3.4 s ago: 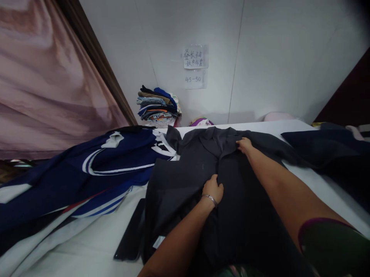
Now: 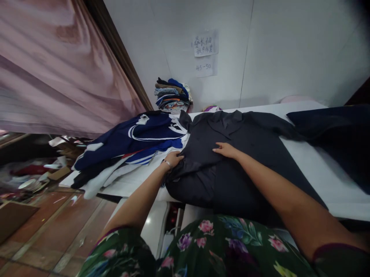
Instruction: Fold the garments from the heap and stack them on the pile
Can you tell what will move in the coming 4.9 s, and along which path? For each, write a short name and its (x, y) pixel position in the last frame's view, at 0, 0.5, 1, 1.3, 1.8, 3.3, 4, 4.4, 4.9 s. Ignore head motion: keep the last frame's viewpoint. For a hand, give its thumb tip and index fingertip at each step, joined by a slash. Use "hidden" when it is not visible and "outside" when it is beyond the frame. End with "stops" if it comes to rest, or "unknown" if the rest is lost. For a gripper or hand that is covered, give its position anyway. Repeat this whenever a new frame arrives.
left hand: (183, 156)/(183, 157) (181, 193)/(194, 184) (165, 188)/(175, 183) (166, 198)/(176, 189) (178, 182)/(173, 172) (204, 183)/(206, 172) (241, 201)/(249, 185) (248, 171)/(248, 158) (248, 171)/(248, 159)
right hand: (213, 150)/(214, 143) (236, 179)/(225, 172) (242, 206)/(229, 207) (252, 224)/(239, 221) (255, 214)/(237, 210) (238, 230)/(236, 211) unknown

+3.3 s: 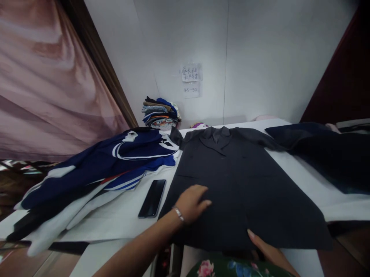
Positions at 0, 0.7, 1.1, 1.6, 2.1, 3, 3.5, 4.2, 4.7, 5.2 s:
dark gray blazer: (230, 181) (223, 174) (223, 174) (224, 171) (229, 167) (235, 173) (239, 173) (217, 178) (221, 179) (222, 184)
left hand: (207, 204)/(207, 191) (248, 220)/(252, 200) (247, 184)/(243, 171) (247, 185)/(244, 172) (247, 184)/(244, 172) (275, 137)/(272, 139) (227, 94)/(232, 94) (194, 132)/(196, 127) (197, 129)/(200, 125) (203, 128)/(205, 124)

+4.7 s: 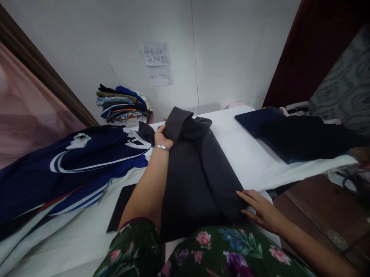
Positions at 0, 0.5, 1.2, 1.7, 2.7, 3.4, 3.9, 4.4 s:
dark gray blazer: (195, 173) (195, 177) (196, 177) (196, 178) (189, 171) stops
left hand: (166, 125)/(169, 121) (171, 123)/(174, 119) (173, 125)/(176, 121) (171, 130)/(174, 126) (209, 180)/(211, 179) (207, 178)/(203, 183) (225, 179)/(219, 165) (222, 178)/(218, 165)
right hand: (245, 209)/(236, 192) (248, 221)/(241, 217) (250, 213)/(247, 210) unknown

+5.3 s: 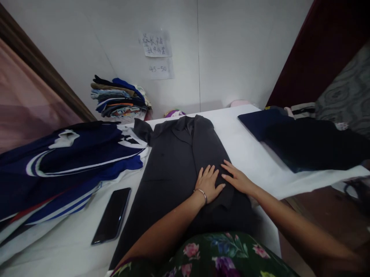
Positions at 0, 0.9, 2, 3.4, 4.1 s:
left hand: (225, 185)/(219, 170) (217, 180)/(217, 171) (218, 184)/(217, 172) (220, 185)/(218, 173) (148, 128)/(146, 127)
right hand: (222, 175)/(219, 165) (233, 191)/(231, 175) (210, 155)/(209, 145) (200, 140)/(201, 136) (198, 148)/(199, 142)

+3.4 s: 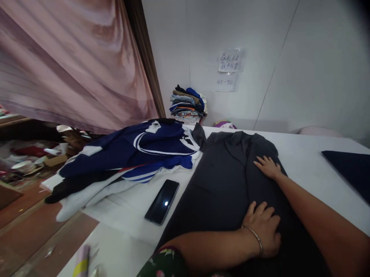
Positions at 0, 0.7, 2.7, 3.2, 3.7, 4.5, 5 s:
dark gray blazer: (234, 194) (235, 189) (245, 205) (246, 203) (251, 207) (262, 206) (262, 209)
left hand: (286, 238)/(282, 218) (207, 133)/(204, 131) (243, 173)/(245, 157) (198, 193)/(196, 177) (202, 203)/(202, 189) (249, 203)/(248, 189) unknown
right hand: (255, 161)/(257, 157) (252, 171)/(253, 163) unknown

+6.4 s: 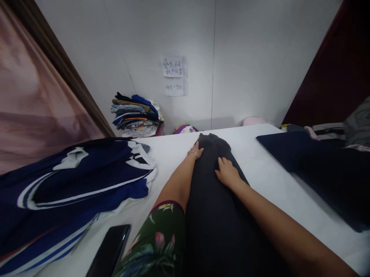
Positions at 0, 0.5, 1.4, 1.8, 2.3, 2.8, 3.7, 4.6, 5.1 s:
dark gray blazer: (219, 196) (218, 196) (225, 209) (225, 217) (227, 219) (231, 229) (227, 244) (201, 224) (204, 213)
left hand: (205, 147)/(200, 141) (211, 153)/(209, 144) (193, 205)/(191, 204) (196, 222)/(195, 217) (193, 236)/(184, 223) (197, 270)/(205, 266) outside outside outside/(122, 252)
right hand: (215, 170)/(216, 161) (203, 185)/(205, 172) (207, 198)/(207, 183) outside/(212, 242) (269, 238)/(262, 211) (277, 255)/(261, 240) outside/(248, 261) (232, 152)/(238, 151) (234, 150)/(236, 148)

